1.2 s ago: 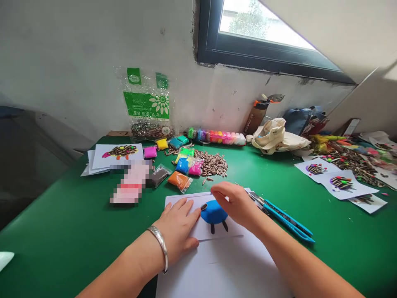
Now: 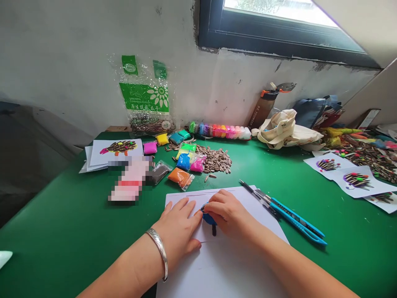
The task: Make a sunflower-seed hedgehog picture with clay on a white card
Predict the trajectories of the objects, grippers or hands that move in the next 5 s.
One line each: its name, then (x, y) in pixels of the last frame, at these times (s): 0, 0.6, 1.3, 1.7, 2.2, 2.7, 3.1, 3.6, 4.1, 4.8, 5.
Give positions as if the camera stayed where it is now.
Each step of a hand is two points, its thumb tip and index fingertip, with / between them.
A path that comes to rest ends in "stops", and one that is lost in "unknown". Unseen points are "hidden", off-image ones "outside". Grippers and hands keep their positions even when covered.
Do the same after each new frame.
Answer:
striped sunflower seed: (206, 179) (206, 179) (206, 179) (206, 178) (206, 193) (206, 214) (203, 214) (203, 214) (207, 215) stops
right hand: (210, 209)/(205, 216) (214, 208)/(212, 213) (220, 193)/(216, 195) (210, 176)/(208, 181) (213, 179)/(209, 182) (213, 217)/(205, 221) (209, 214)/(203, 218) (208, 215)/(206, 223) (213, 213)/(212, 218) (214, 215)/(213, 224) (216, 212)/(215, 222)

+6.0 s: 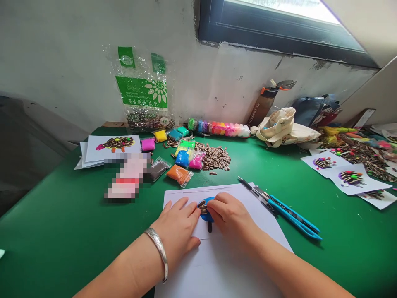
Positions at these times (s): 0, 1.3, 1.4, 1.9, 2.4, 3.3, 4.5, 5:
striped sunflower seed: hidden (210, 195) (208, 197) (204, 201) (204, 202) stops
right hand: (212, 206)/(211, 215) (216, 191)/(209, 194) (214, 194)/(207, 196) (210, 196)/(203, 199) (210, 198)/(209, 205) (208, 199)/(205, 205) (207, 197)/(203, 202) (206, 198)/(208, 208)

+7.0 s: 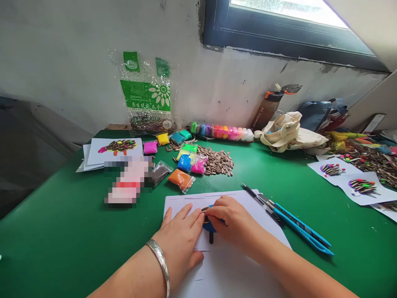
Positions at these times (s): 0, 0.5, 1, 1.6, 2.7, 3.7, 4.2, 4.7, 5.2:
left hand: (196, 254)/(207, 217) (197, 255)/(207, 218) (195, 255)/(206, 217) (195, 253)/(205, 217) (198, 237)/(200, 211) (198, 239)/(202, 213) (197, 238)/(200, 218) (195, 241)/(199, 220) (196, 242)/(200, 218)
right hand: (212, 213)/(207, 221) (210, 208)/(204, 215) (208, 209)/(205, 215) (210, 207)/(210, 213) (211, 208)/(211, 213) (210, 208)/(208, 215) (214, 207)/(214, 216) (209, 174)/(207, 179) (216, 175)/(212, 178)

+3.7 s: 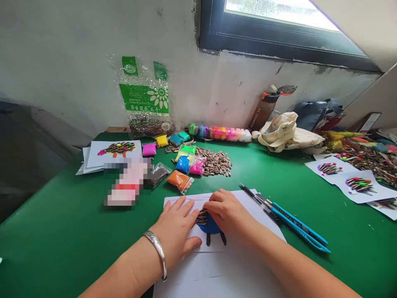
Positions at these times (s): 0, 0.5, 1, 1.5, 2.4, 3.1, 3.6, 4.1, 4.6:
left hand: (197, 239)/(201, 214) (196, 238)/(199, 219) (194, 241)/(197, 220) (195, 242)/(198, 218) (195, 240)/(196, 224) (197, 242)/(198, 218) stops
right hand: (209, 208)/(206, 215) (212, 207)/(212, 217) (207, 175)/(206, 180) (214, 176)/(211, 179) (214, 214)/(209, 218) (210, 212)/(209, 221) (211, 213)/(207, 221) (211, 214)/(205, 216) (210, 212)/(208, 219)

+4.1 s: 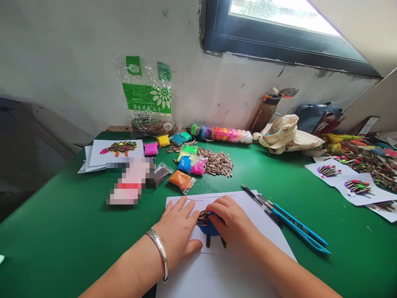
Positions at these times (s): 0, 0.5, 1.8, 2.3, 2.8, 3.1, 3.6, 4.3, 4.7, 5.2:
striped sunflower seed: hidden hidden (219, 202) (213, 210) (211, 211) (211, 211) (209, 212) stops
right hand: (213, 214)/(207, 216) (212, 212)/(210, 219) (224, 201)/(220, 204) (219, 209)/(216, 215) (219, 211)/(214, 217) (218, 212)/(213, 218) (216, 213)/(210, 218) (213, 215)/(207, 221) (215, 214)/(213, 219) (216, 211)/(214, 219)

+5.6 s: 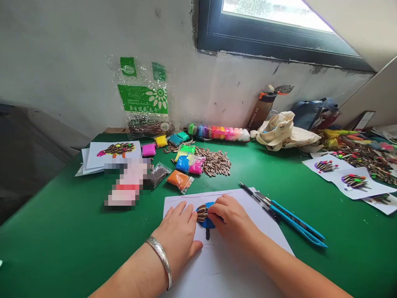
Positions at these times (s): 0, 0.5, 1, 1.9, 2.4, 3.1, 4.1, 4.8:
left hand: (196, 242)/(198, 216) (196, 240)/(197, 214) (194, 245)/(196, 216) (195, 248)/(196, 220) (196, 252)/(200, 225) (197, 249)/(200, 224) (195, 250)/(199, 222) (195, 242)/(195, 216)
right hand: (211, 211)/(210, 220) (221, 183)/(216, 185) (215, 177)/(209, 178) (213, 217)/(207, 220) (212, 220)/(205, 224) (211, 219)/(206, 224) (219, 213)/(214, 217) (228, 199)/(222, 200)

